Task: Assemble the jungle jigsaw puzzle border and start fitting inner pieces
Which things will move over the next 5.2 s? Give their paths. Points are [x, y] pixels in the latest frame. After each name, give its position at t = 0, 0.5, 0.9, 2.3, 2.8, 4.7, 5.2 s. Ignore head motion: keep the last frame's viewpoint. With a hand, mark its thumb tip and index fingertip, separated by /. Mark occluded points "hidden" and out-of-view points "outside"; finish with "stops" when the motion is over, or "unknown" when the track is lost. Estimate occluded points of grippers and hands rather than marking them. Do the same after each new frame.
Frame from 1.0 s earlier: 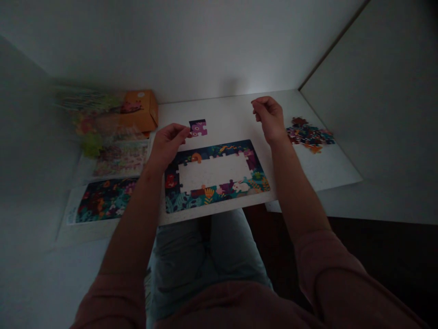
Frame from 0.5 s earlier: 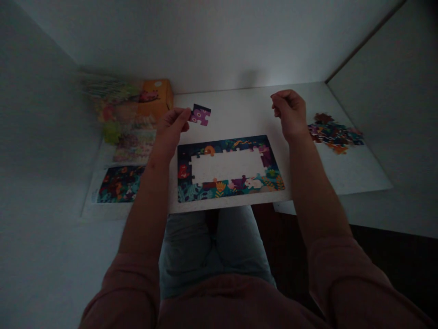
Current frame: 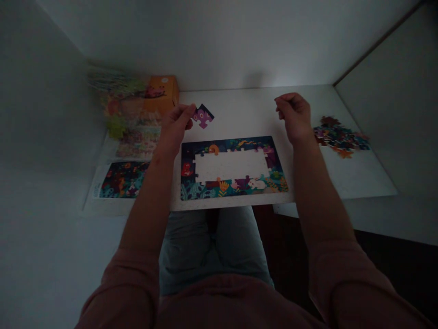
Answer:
left hand: [195, 103]/[191, 117] [198, 104]/[190, 119] [198, 105]/[190, 120] [200, 107]/[195, 120] [199, 112]/[196, 119] [187, 148]/[191, 145] [187, 146]/[188, 140]
right hand: [273, 94]/[280, 104] [268, 93]/[278, 105] [266, 94]/[277, 105] [260, 102]/[273, 108] [260, 103]/[270, 109] [262, 141]/[264, 133] [255, 142]/[256, 130]

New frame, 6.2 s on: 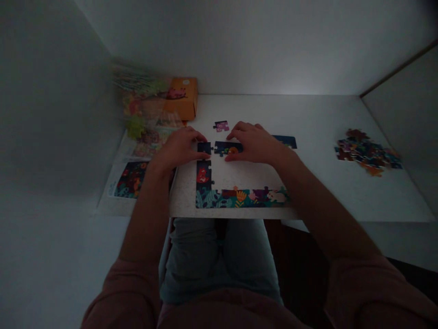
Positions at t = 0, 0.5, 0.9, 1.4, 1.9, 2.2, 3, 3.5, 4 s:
long puzzle edge strip with orange animal: [239, 147] [235, 147] [235, 148] [240, 148] [242, 147] [241, 143] [242, 144] [241, 144] [241, 134]
left hand: [207, 155]/[206, 145] [207, 154]/[207, 146] [208, 153]/[207, 146] [212, 150]/[214, 143] [238, 156]/[242, 146] [249, 149]/[252, 143] [259, 159]/[266, 147] [242, 151]/[247, 135] [221, 132]/[219, 125]
right hand: [226, 158]/[224, 143] [220, 156]/[217, 144] [222, 156]/[219, 147] [253, 134]/[253, 125] [272, 150]/[271, 142] [272, 150]/[270, 142] [269, 153]/[267, 143] [284, 146]/[281, 135] [269, 152]/[262, 142]

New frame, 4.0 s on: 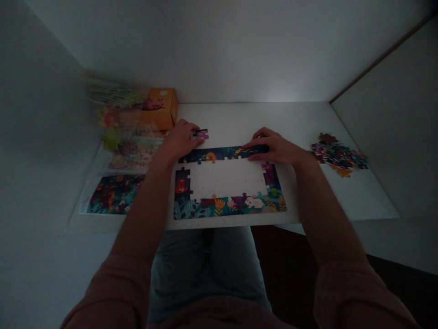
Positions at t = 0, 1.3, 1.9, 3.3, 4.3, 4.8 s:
purple puzzle edge piece: [201, 134] [261, 141] [284, 146] [266, 156] stops
short dark blue puzzle corner section: [258, 149] [260, 140] stops
long puzzle edge strip with orange animal: [219, 154] [219, 154] [219, 154] [219, 154] [220, 142] [221, 142]
left hand: [201, 140]/[200, 134] [217, 144]/[214, 138] [210, 145]/[206, 139] stops
right hand: [248, 159]/[241, 149] [253, 137]/[249, 134] [276, 142]/[272, 143] [267, 157]/[265, 150] [263, 147]/[265, 138] [264, 145]/[264, 140]

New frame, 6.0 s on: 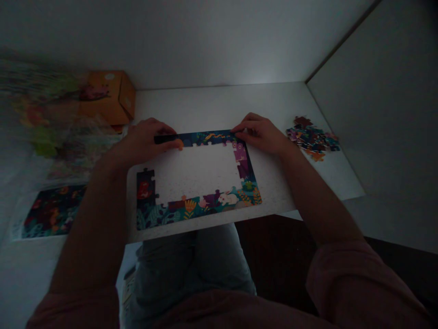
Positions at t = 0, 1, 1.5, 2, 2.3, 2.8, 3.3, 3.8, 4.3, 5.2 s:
dark teal patterned puzzle piece: hidden hidden hidden hidden hidden hidden hidden [293, 130] [284, 134] [267, 143]
left hand: [178, 144]/[174, 140] [160, 142]/[160, 141] [141, 119]/[142, 119] [178, 221]/[165, 182] [177, 220]/[165, 180] [170, 207]/[155, 177] [170, 206]/[149, 175] [172, 206]/[152, 174] [175, 211]/[155, 179] [175, 210]/[158, 183]
right hand: [232, 138]/[229, 135] [228, 142]/[228, 138] [226, 139]/[232, 131] [228, 134]/[240, 136] [231, 151]/[234, 145] [249, 146]/[242, 137] [294, 141]/[307, 136] [284, 143]/[297, 125] unknown

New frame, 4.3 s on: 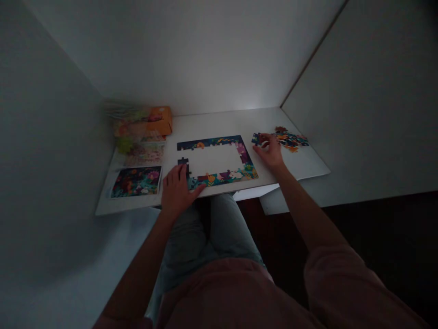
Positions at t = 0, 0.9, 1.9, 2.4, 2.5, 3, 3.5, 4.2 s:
dark teal patterned puzzle piece: [270, 137] [259, 142] [257, 142] [258, 140] stops
left hand: [202, 182]/[189, 163] [202, 182]/[191, 166] [203, 183]/[189, 165] [194, 171]/[187, 160] [191, 167]/[185, 159] stops

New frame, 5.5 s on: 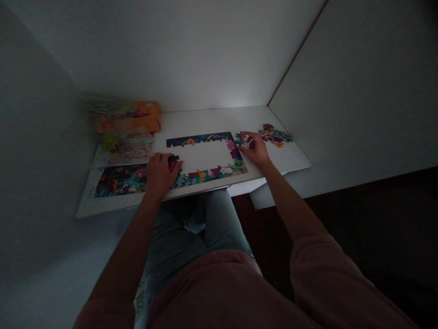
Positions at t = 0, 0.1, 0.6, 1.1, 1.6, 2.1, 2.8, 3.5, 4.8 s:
dark teal patterned puzzle piece: [242, 139] [240, 139] [242, 138] [202, 148] [180, 163] [164, 162] [166, 157] [170, 166] [195, 152]
left hand: [180, 161]/[176, 156] [180, 161]/[175, 156] [178, 159]/[175, 156] [181, 161]/[179, 158] [181, 170]/[180, 175] [160, 164]/[161, 176] [165, 167]/[166, 174] [162, 165]/[164, 175] [198, 155]/[192, 151]
right hand: [238, 147]/[240, 134] [237, 147]/[241, 134] [238, 146]/[242, 133] [203, 159]/[200, 141] [186, 172]/[176, 165] [210, 162]/[203, 153] [246, 149]/[247, 142] [243, 149]/[245, 144] [239, 145]/[241, 140]

